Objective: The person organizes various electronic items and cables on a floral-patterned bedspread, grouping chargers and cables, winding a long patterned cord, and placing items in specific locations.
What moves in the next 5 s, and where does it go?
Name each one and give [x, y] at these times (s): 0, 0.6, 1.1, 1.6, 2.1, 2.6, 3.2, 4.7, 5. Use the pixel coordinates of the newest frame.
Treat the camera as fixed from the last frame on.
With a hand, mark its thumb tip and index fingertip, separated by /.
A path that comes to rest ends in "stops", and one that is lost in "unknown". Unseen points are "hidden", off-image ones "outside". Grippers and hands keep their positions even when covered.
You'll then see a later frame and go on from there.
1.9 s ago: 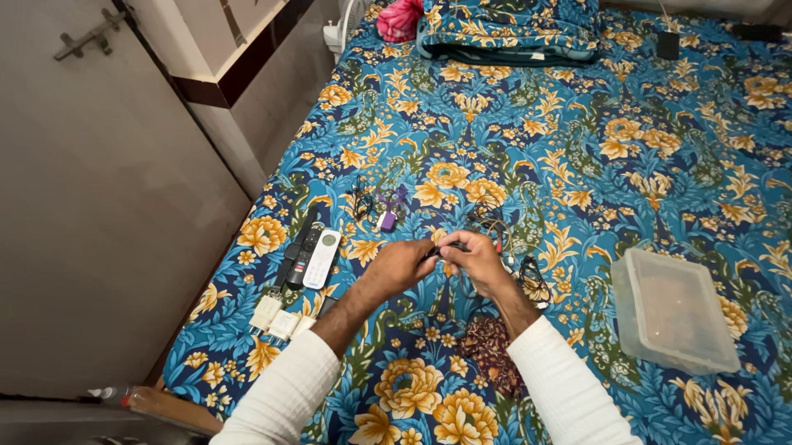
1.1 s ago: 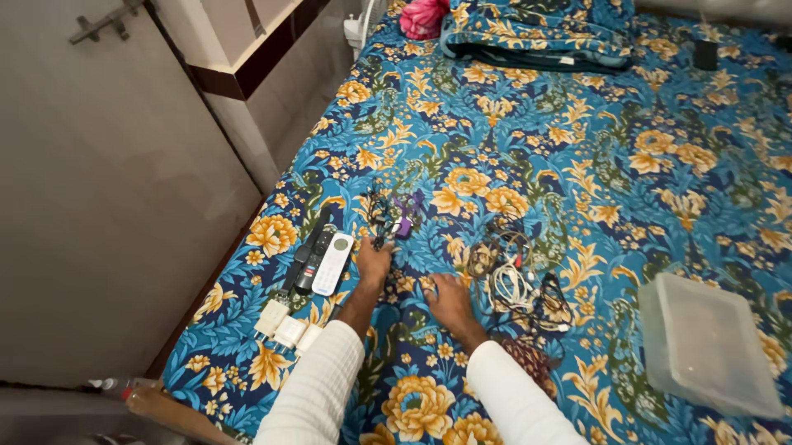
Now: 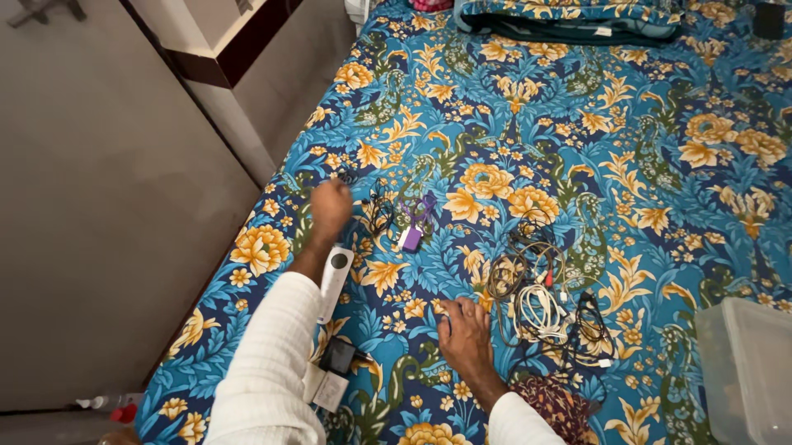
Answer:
black cable: [343, 177] [336, 198] stops
black cable: [376, 214] [378, 204] [381, 176] [452, 254] [470, 263] [487, 257] [450, 257] [494, 278] [474, 277]
left hand: [345, 185]/[344, 182] [389, 221]/[377, 216] [367, 178]/[369, 180] [458, 279]/[472, 253] [399, 270]/[396, 274] [475, 290]/[476, 295] [387, 236]/[383, 239] [484, 319]/[483, 315] [450, 271]/[460, 275]
right hand: [444, 319]/[445, 301] [443, 320]/[445, 301] [450, 317]/[450, 301] [463, 287]/[449, 252] [565, 298]/[559, 314] [511, 287]/[505, 284] [495, 303]/[501, 311] [521, 242]/[507, 253] [501, 261]/[492, 274]

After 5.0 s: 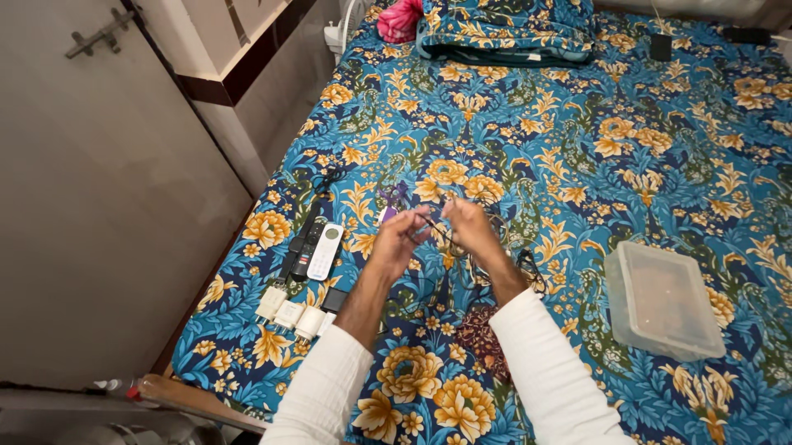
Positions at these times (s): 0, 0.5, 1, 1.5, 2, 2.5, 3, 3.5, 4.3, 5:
black cable: [437, 229] [435, 217] [469, 235] [426, 222] [440, 222] [450, 235] [432, 238] [421, 252] [439, 238] [417, 274]
left hand: [415, 215]/[423, 219] [424, 201]/[432, 206] [448, 248]/[444, 258] [421, 199]/[428, 196] [431, 214]/[412, 206] [421, 245]/[414, 257] [435, 238]/[431, 222] [416, 254]/[412, 252] [419, 289]/[417, 288] [422, 254]/[417, 256]
right hand: [452, 204]/[446, 214] [427, 222]/[431, 224] [481, 188]/[473, 195] [423, 235]/[422, 237] [436, 211]/[426, 215] [453, 219]/[452, 222] [426, 244]/[425, 253] [417, 265]/[425, 271] [448, 225]/[443, 237] [423, 265]/[423, 281]

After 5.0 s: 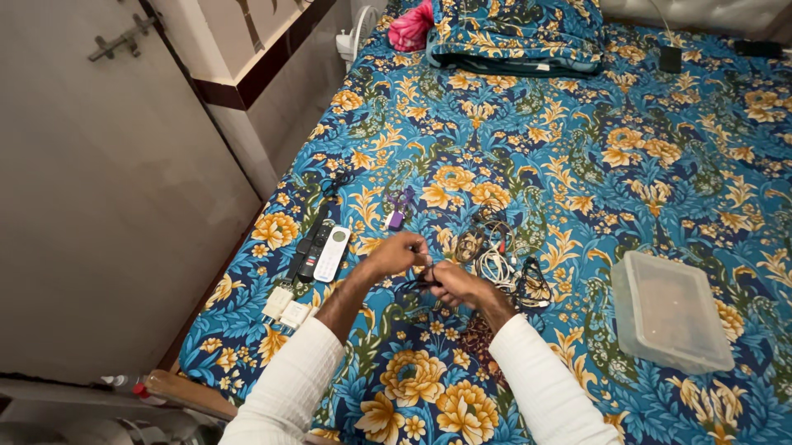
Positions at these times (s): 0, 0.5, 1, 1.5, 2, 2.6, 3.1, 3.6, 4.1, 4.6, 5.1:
black cable: [423, 279] [429, 265] [432, 258] [427, 264] [423, 262] [428, 264] [426, 257] [433, 263] stops
left hand: [429, 260]/[423, 261] [419, 261]/[424, 269] [420, 268]/[422, 265] [419, 269]/[417, 265] [417, 264]/[419, 263] [422, 263]/[431, 264] [423, 267]/[420, 259] [424, 274]/[437, 259] [422, 246]/[433, 263] [434, 258]/[438, 253] [409, 236]/[419, 249]
right hand: [429, 271]/[429, 287] [429, 256]/[435, 274] [439, 244]/[437, 261] [432, 249]/[432, 268] [432, 249]/[433, 263] [437, 246]/[436, 258] [436, 251]/[446, 256] [440, 253]/[439, 268] [436, 261]/[437, 265] [447, 255]/[443, 261] [444, 261]/[441, 262]

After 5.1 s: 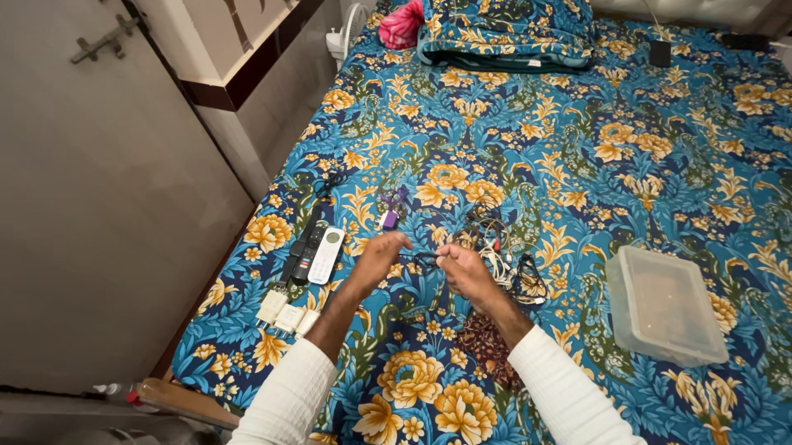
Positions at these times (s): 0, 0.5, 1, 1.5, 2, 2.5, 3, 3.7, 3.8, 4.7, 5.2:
black cable: [426, 258] [432, 257] [425, 256] [423, 256] [424, 254] [428, 254] [439, 251] [423, 256] [424, 260] [371, 194] [350, 167]
left hand: [401, 234]/[412, 248] [424, 255]/[428, 272] [422, 257]/[418, 252] [425, 264]/[419, 241] [426, 261]/[429, 260] [407, 259]/[412, 266] [406, 243]/[408, 228] [420, 259]/[423, 257] [420, 257]/[421, 255] [402, 235]/[403, 249] [355, 173]/[351, 181]
right hand: [438, 259]/[434, 260] [434, 255]/[430, 239] [433, 250]/[427, 245] [434, 251]/[431, 249] [435, 256]/[430, 248] [443, 249]/[435, 241] [454, 237]/[443, 240] [425, 256]/[417, 246] [428, 259]/[419, 253] [403, 246]/[400, 199] [408, 269]/[410, 262]

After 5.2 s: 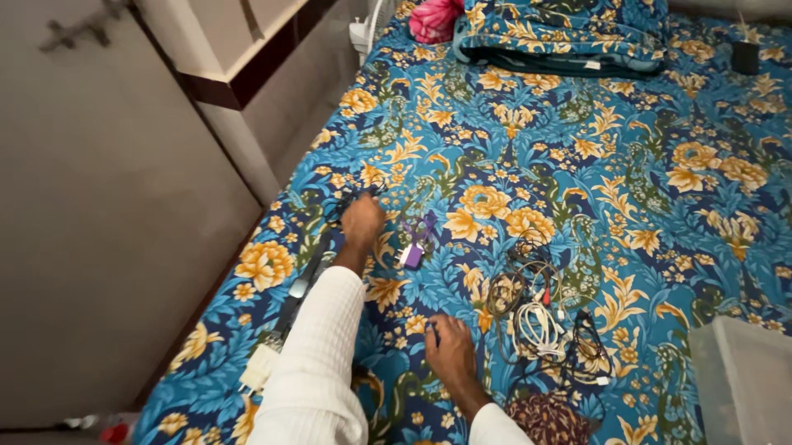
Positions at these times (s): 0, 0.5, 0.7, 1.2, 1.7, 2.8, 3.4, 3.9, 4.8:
black cable: [370, 192] [370, 203] [367, 211] [380, 202] [371, 218] stops
purple charger with cord: [415, 251] [415, 251] [415, 251] [415, 251] [415, 237] [423, 270] [439, 330] [443, 314] [452, 340]
left hand: [375, 197]/[370, 205] [365, 221]/[359, 218] [344, 208]/[346, 202] [379, 209]/[374, 204] [428, 247]/[404, 240] [414, 261]/[417, 260] [454, 313]/[454, 326] [402, 258]/[415, 269] [480, 313]/[480, 311]
right hand: [430, 328]/[434, 318] [426, 326]/[429, 320] [425, 327]/[429, 320] [427, 328]/[430, 323] [424, 330]/[427, 322] [451, 329]/[456, 340] [563, 249]/[546, 258] [507, 326]/[493, 336] [477, 304]/[486, 302]

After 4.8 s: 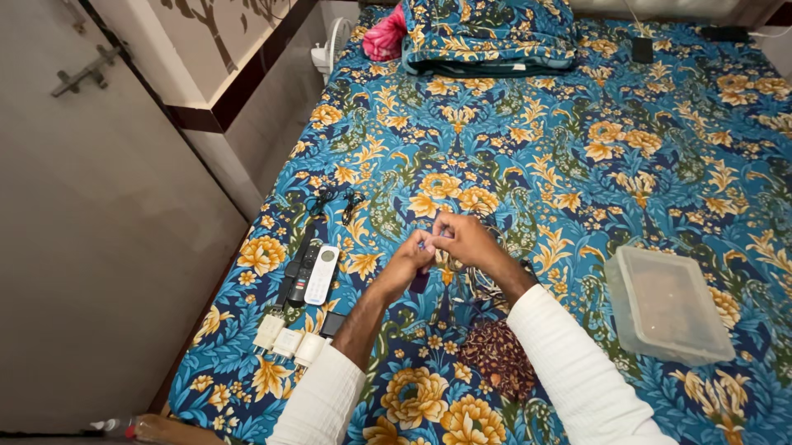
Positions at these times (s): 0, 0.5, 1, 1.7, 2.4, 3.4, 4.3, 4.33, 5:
purple charger with cord: [421, 277] [426, 281] [415, 281] [412, 309] [422, 265] [431, 310] [420, 301] [420, 301] [434, 269]
left hand: [435, 245]/[435, 245] [423, 236]/[434, 242] [392, 228]/[403, 236] [428, 252]/[434, 267] [410, 237]/[420, 246] [443, 258]/[436, 235] [431, 255]/[436, 275] [432, 257]/[436, 275] [441, 255]/[447, 259]
right hand: [432, 241]/[439, 239] [432, 228]/[437, 236] [429, 280]/[429, 281] [435, 247]/[435, 247] [421, 260]/[423, 260] [433, 260]/[427, 253] [438, 252]/[434, 252] [437, 251]/[433, 252] [453, 239]/[452, 239]

